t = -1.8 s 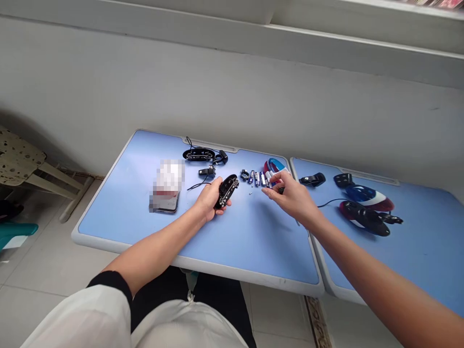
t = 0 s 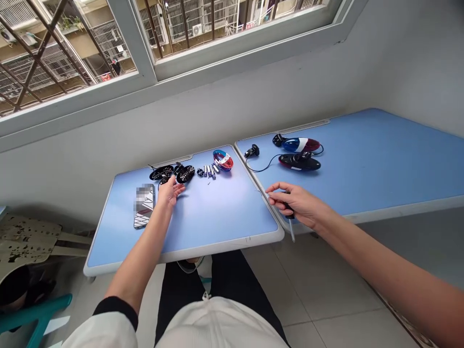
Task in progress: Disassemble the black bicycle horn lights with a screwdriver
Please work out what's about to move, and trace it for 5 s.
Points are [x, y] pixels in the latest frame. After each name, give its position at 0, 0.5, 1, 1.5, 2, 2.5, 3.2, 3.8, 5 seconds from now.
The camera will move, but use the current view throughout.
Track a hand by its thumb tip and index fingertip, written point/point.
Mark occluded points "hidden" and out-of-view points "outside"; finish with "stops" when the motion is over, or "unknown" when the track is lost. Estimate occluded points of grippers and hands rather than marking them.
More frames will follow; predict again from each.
black-handled screwdriver: [290, 218] [309, 228] [315, 220] [322, 211] hidden hidden [181, 199] [220, 181] [222, 182]
black horn body with grille: [300, 162] [300, 162] [301, 159] [271, 187] [230, 219] [219, 231] [217, 235] [209, 205] [208, 205]
black wired horn button: [252, 152] [252, 152] [252, 152] [252, 152] [258, 175] [257, 183] [163, 200] stops
black handlebar clamp: [306, 156] [306, 156] [306, 154] [276, 173] [226, 207] [220, 221] [212, 233] [212, 198] [207, 202]
red, white and blue horn cover: [286, 161] [286, 161] [288, 161] [261, 188] [228, 227] hidden hidden hidden hidden
left hand: [176, 175]/[177, 180] [180, 175]/[181, 177] [195, 201]/[194, 199] [230, 222]/[232, 211] [223, 234]/[225, 206] [213, 244]/[220, 223] [213, 248]/[215, 228] [209, 214]/[208, 197] [209, 214]/[207, 199]
right hand: [265, 197]/[271, 193] [278, 203]/[281, 200] [304, 169]/[308, 154] [275, 194]/[273, 187] [233, 228]/[232, 217] [249, 186]/[251, 185] [178, 203]/[167, 199] [211, 179]/[213, 181] [214, 176]/[222, 178]

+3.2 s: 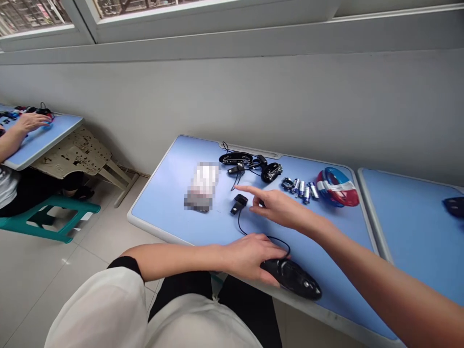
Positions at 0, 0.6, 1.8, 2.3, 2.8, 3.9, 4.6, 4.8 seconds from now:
black-handled screwdriver: [261, 204] [366, 225] [380, 232] [374, 227] [376, 226] [368, 231] stops
black horn body with grille: [291, 276] [294, 231] [291, 230] stops
black handlebar clamp: [291, 274] [310, 229] [297, 229] [297, 230] [297, 230] [298, 226] [303, 221] [303, 222]
left hand: [283, 291]/[291, 266] [295, 246]/[297, 220] [296, 246]/[293, 222] stops
right hand: [254, 206]/[238, 192] [348, 212]/[344, 214] [366, 214]/[384, 227] [367, 206]/[382, 219] [369, 204]/[386, 219] [356, 229]/[374, 233] [345, 224]/[378, 233] [351, 230]/[371, 229]

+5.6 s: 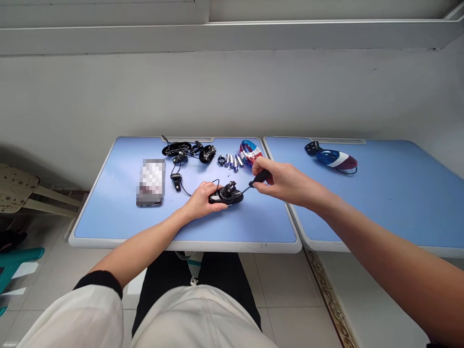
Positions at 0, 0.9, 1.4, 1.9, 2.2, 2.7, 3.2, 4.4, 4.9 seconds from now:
black-handled screwdriver: [256, 181] [259, 183] [257, 182] [245, 183] [227, 187] [221, 187] [213, 184] stops
right hand: [251, 183]/[258, 178] [250, 179]/[264, 181] [252, 182]/[260, 180] [242, 183]/[250, 184] [221, 190]/[226, 191] [215, 190]/[220, 189] [206, 187]/[213, 186] [214, 187]/[214, 184] [212, 190]/[214, 186]

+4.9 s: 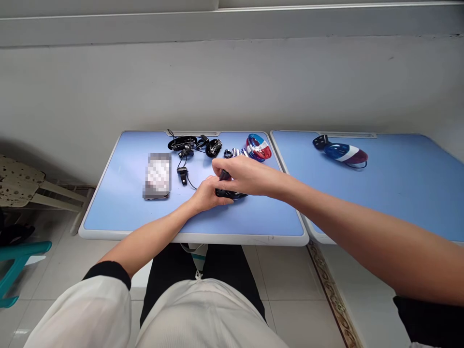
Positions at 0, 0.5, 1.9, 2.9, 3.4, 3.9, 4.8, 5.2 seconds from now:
black-handled screwdriver: [224, 176] [227, 175] [258, 173] [255, 171] [254, 168] [256, 169] [256, 169] [262, 165]
right hand: [221, 183]/[223, 178] [221, 179]/[225, 178] [257, 179]/[259, 175] [245, 176]/[254, 171] [244, 169]/[255, 169] [249, 175]/[257, 171] [255, 179]/[252, 173] [255, 161]/[261, 165]

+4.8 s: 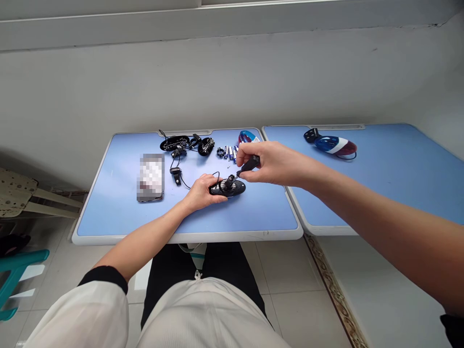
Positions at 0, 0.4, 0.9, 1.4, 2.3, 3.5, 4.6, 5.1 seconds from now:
black-handled screwdriver: [246, 166] [251, 161] [242, 170] [238, 167] [244, 162] [262, 197] [278, 197] [284, 181]
black horn body with grille: [228, 188] [227, 188] [227, 188] [227, 188] [228, 187] [232, 179] [223, 175] [216, 169]
black handlebar clamp: [230, 181] [229, 180] [228, 172] [230, 169] [234, 166] [236, 161] stops
red, white and blue horn cover: hidden hidden hidden hidden hidden [233, 188] [250, 181] [253, 165]
left hand: [228, 200]/[227, 183] [228, 200]/[226, 183] [228, 200]/[226, 184] [229, 199]/[227, 183] [229, 198]/[226, 182] [233, 187]/[228, 177] [224, 185]/[223, 170] [218, 177]/[215, 163]
right hand: [245, 176]/[242, 170] [244, 158]/[250, 162] [228, 179]/[228, 174] [234, 175]/[227, 168] [236, 170]/[233, 165] [245, 191]/[239, 180] [254, 178]/[259, 180] [263, 170]/[272, 167]

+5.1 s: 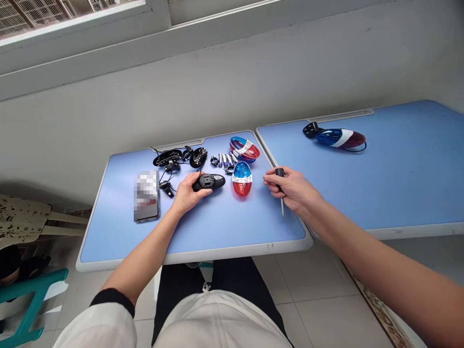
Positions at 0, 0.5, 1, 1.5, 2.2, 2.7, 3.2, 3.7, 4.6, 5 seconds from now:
black-handled screwdriver: [281, 189] [249, 205] [238, 197] [238, 194] [241, 195] [241, 198] [242, 198] [243, 198] [242, 198] [240, 201]
black horn body with grille: [209, 182] [212, 186] [207, 183] [206, 182] [209, 186] [222, 186] [222, 185] [223, 189] [211, 188] [208, 191]
left hand: [212, 190]/[208, 175] [214, 196]/[212, 181] [210, 193]/[207, 177] [210, 191]/[206, 176] [211, 194]/[200, 174] [222, 182]/[221, 189] [221, 182]/[219, 187] [220, 185]/[218, 192] [213, 164]/[217, 166] [193, 200]/[191, 193]
right hand: [257, 178]/[267, 175] [229, 193]/[233, 191] [221, 181]/[226, 184] [220, 180]/[226, 183] [222, 183]/[228, 185] [220, 182]/[230, 185] [221, 182]/[232, 185] [219, 183]/[232, 187] [221, 184]/[231, 187] [218, 185]/[226, 189]

